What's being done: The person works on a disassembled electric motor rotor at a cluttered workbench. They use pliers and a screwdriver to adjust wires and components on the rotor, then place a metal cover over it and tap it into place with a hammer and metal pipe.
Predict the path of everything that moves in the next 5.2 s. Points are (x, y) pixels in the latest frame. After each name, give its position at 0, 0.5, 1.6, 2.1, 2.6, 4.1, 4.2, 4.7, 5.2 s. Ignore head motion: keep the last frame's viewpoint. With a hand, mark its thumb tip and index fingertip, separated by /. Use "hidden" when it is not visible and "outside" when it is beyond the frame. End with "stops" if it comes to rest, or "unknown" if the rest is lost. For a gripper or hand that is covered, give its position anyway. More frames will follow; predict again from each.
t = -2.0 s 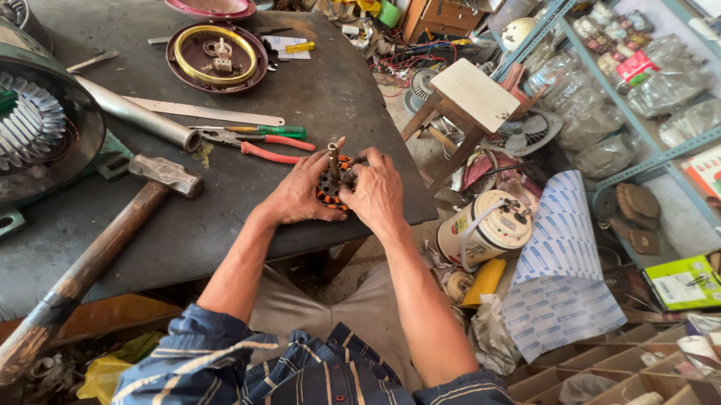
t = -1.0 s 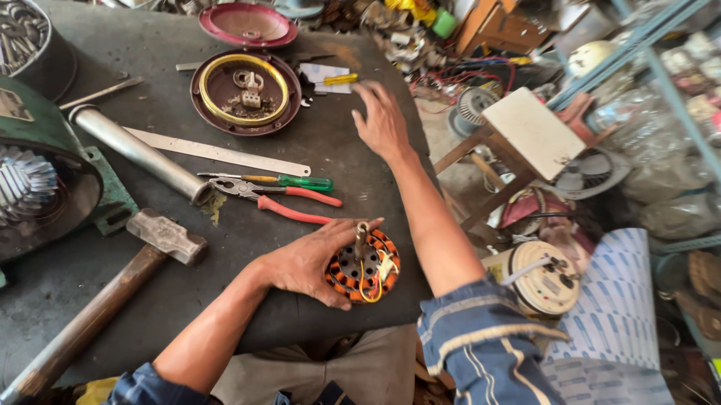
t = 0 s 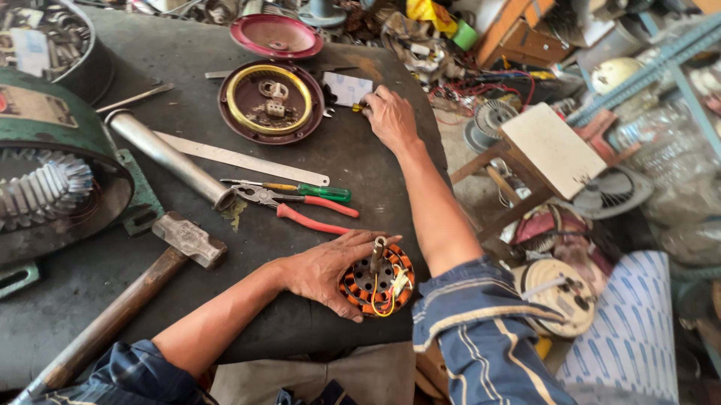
yellow-handled screwdriver: (358, 108) (459, 239) (430, 284) (433, 269) (436, 303) (434, 306) (434, 302) (415, 311) (419, 310)
orange-wound motor rotor with shaft and wires: (377, 280) (382, 270) (375, 262) (376, 262) (374, 261) (365, 258) stops
left hand: (355, 325)/(397, 237) (362, 313)/(401, 230) (358, 303)/(396, 220) (358, 302)/(395, 219) (356, 303)/(393, 218) (345, 299)/(384, 214) (344, 299)/(383, 214) (348, 301)/(387, 214) (350, 299)/(389, 215)
right hand: (366, 111)/(367, 103) (460, 235)/(479, 225) (418, 250)/(437, 244) (430, 244)/(445, 241) (417, 263)/(435, 261) (404, 269)/(423, 263) (404, 269)/(423, 260) (391, 278)/(400, 274) (395, 277)/(405, 269)

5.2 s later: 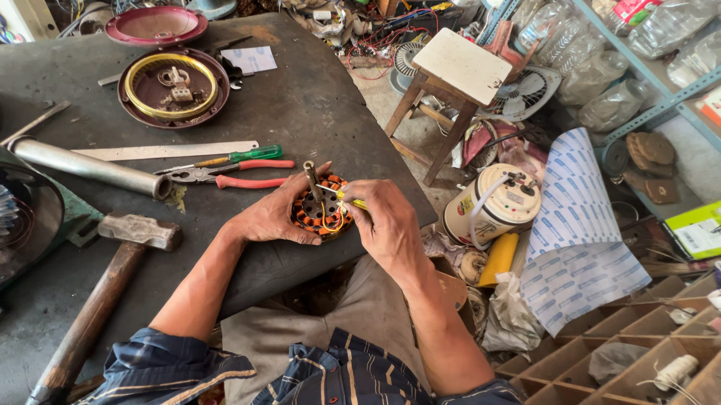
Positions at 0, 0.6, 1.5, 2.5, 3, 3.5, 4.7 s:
yellow-handled screwdriver: (349, 199) (341, 201) (336, 199) (338, 195) (375, 184) (368, 192) hidden
right hand: (346, 207)/(349, 194) (348, 213)/(351, 205) (348, 217)/(337, 208) (348, 209)/(346, 204) (377, 191)/(382, 188) (371, 193)/(368, 181) (330, 202)/(344, 196)

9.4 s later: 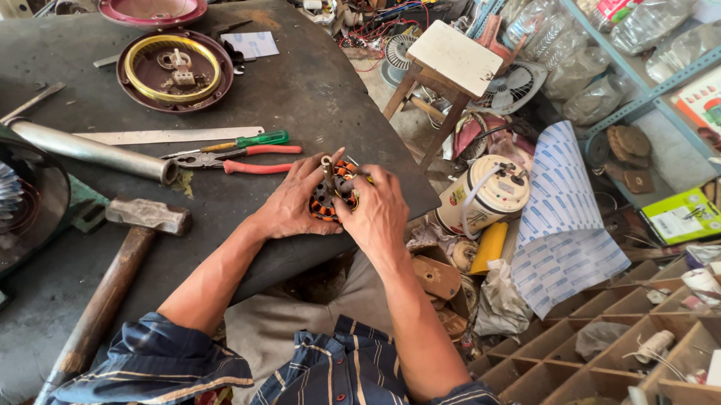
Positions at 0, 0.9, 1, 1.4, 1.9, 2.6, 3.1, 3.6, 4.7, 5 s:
left hand: (336, 236)/(340, 149) (339, 235)/(342, 149) (338, 234)/(343, 150) (339, 232)/(341, 147) (340, 234)/(341, 147) (338, 150)/(348, 140) (323, 135)/(339, 133) (313, 146)/(322, 126) (319, 136)/(300, 92) (324, 129)/(278, 73)
right hand: (338, 201)/(350, 191) (339, 195)/(347, 190) (341, 201)/(351, 192) (339, 195)/(350, 190) (338, 194)/(349, 190) (349, 203)/(354, 190) (337, 188)/(345, 174) (334, 183)/(342, 167) (320, 117)/(337, 119) (326, 113)/(336, 108)

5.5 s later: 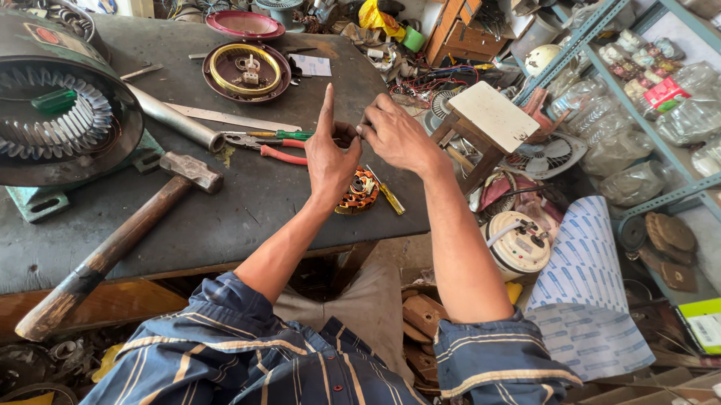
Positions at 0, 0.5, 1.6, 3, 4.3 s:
left hand: (356, 138)/(325, 83) (355, 139)/(325, 86) (354, 141)/(334, 97) (357, 141)/(337, 95) (348, 138)/(329, 101)
right hand: (362, 128)/(372, 123) (369, 126)/(370, 114) (363, 142)/(363, 121) (361, 135)/(371, 133) (354, 141)/(361, 124)

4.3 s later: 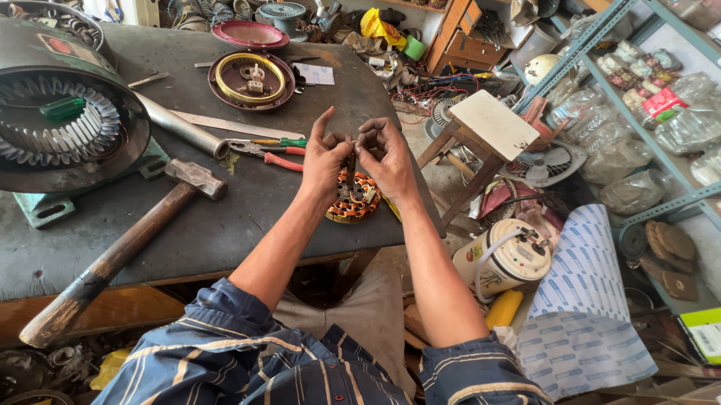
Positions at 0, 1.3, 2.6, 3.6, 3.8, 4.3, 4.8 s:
yellow-handled screwdriver: (392, 207) hidden (410, 184) (378, 173) (380, 171) (379, 167) (378, 164)
left hand: (351, 145)/(332, 109) (345, 145)/(334, 114) (331, 230)/(327, 152) (331, 229)/(326, 148) (330, 229)/(326, 148) (331, 228)/(326, 148) (337, 191)/(321, 149)
right hand: (357, 149)/(363, 132) (350, 198)/(363, 184) (409, 194)/(416, 176) (371, 173)/(379, 161) (369, 174)/(376, 160) (369, 171)/(374, 158) (375, 160)/(381, 150)

